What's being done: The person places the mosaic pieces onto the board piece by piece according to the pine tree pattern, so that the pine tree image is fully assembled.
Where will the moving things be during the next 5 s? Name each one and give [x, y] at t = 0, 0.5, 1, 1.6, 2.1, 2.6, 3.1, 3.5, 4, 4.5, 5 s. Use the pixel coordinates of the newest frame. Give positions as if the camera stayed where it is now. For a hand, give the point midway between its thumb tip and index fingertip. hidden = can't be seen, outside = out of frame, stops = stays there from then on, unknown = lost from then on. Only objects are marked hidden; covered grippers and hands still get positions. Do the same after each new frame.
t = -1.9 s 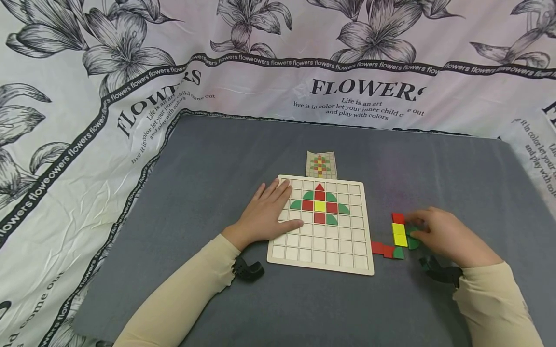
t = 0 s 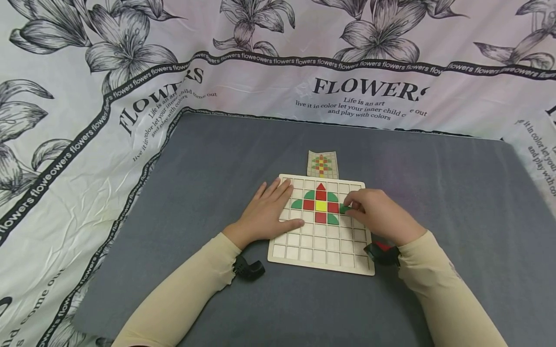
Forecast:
green quarter-circle tile: [343, 209] [324, 210] [309, 214] stops
right hand: [348, 213] [330, 211] [313, 213] [312, 218] [314, 217] [334, 216] [363, 219] [385, 229] [404, 241] [403, 244] [396, 237]

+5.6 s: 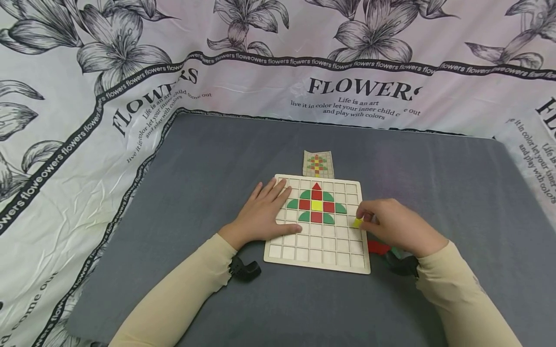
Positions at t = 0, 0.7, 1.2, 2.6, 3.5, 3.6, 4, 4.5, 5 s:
yellow square tile: [358, 223] [317, 228] stops
red square tile: [374, 247] hidden hidden [373, 244] [360, 235] [354, 233] [333, 229] stops
right hand: [361, 224] [322, 227] [319, 228] [374, 247] [364, 238] [358, 235] [338, 232] [333, 231] [354, 218]

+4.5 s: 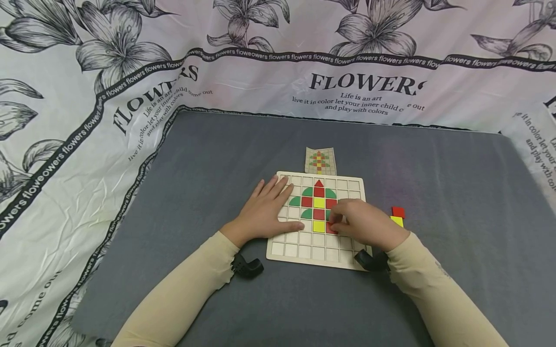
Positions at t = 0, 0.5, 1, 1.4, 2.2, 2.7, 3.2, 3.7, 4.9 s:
red square tile: [398, 211] [397, 211] [397, 211] [396, 211] [384, 209] [346, 211] [318, 217] [306, 224] [306, 225]
right hand: [335, 229] [356, 215] [383, 207] [400, 210] [386, 210] [351, 213] [323, 219] [311, 223] [347, 222]

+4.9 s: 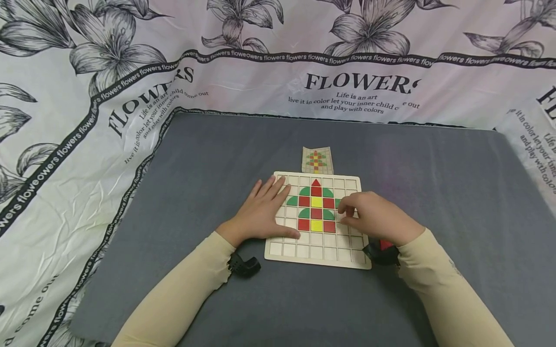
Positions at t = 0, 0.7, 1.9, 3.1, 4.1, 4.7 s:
green quarter-circle tile: [396, 250] [396, 250] [386, 240] [306, 218] [291, 225] [291, 224]
right hand: [344, 221] [378, 232] [388, 240] [311, 218] [296, 223] [318, 219]

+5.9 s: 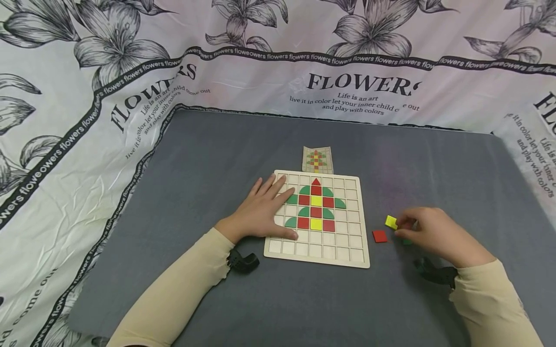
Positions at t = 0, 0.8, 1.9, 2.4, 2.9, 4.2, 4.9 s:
green quarter-circle tile: [407, 241] [405, 241] [369, 219] [356, 221] [346, 222] [341, 227] [341, 227]
right hand: [397, 231] [405, 243] [368, 222] [358, 223] [348, 222] [342, 227] [369, 217]

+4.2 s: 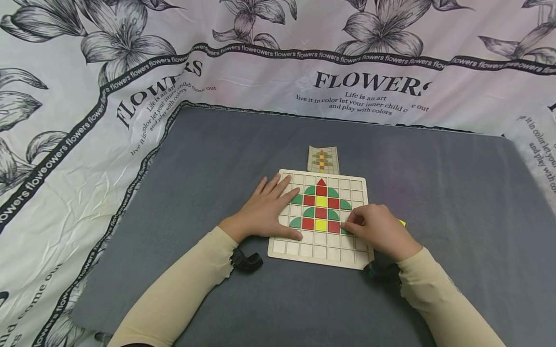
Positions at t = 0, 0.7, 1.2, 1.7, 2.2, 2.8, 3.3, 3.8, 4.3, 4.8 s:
red square tile: [385, 240] [385, 240] [383, 239] [384, 239] [380, 242] [361, 237] [335, 236] [321, 238] stops
right hand: [347, 229] [376, 219] [383, 237] [383, 243] [383, 242] [365, 238] [339, 238] [325, 237] stops

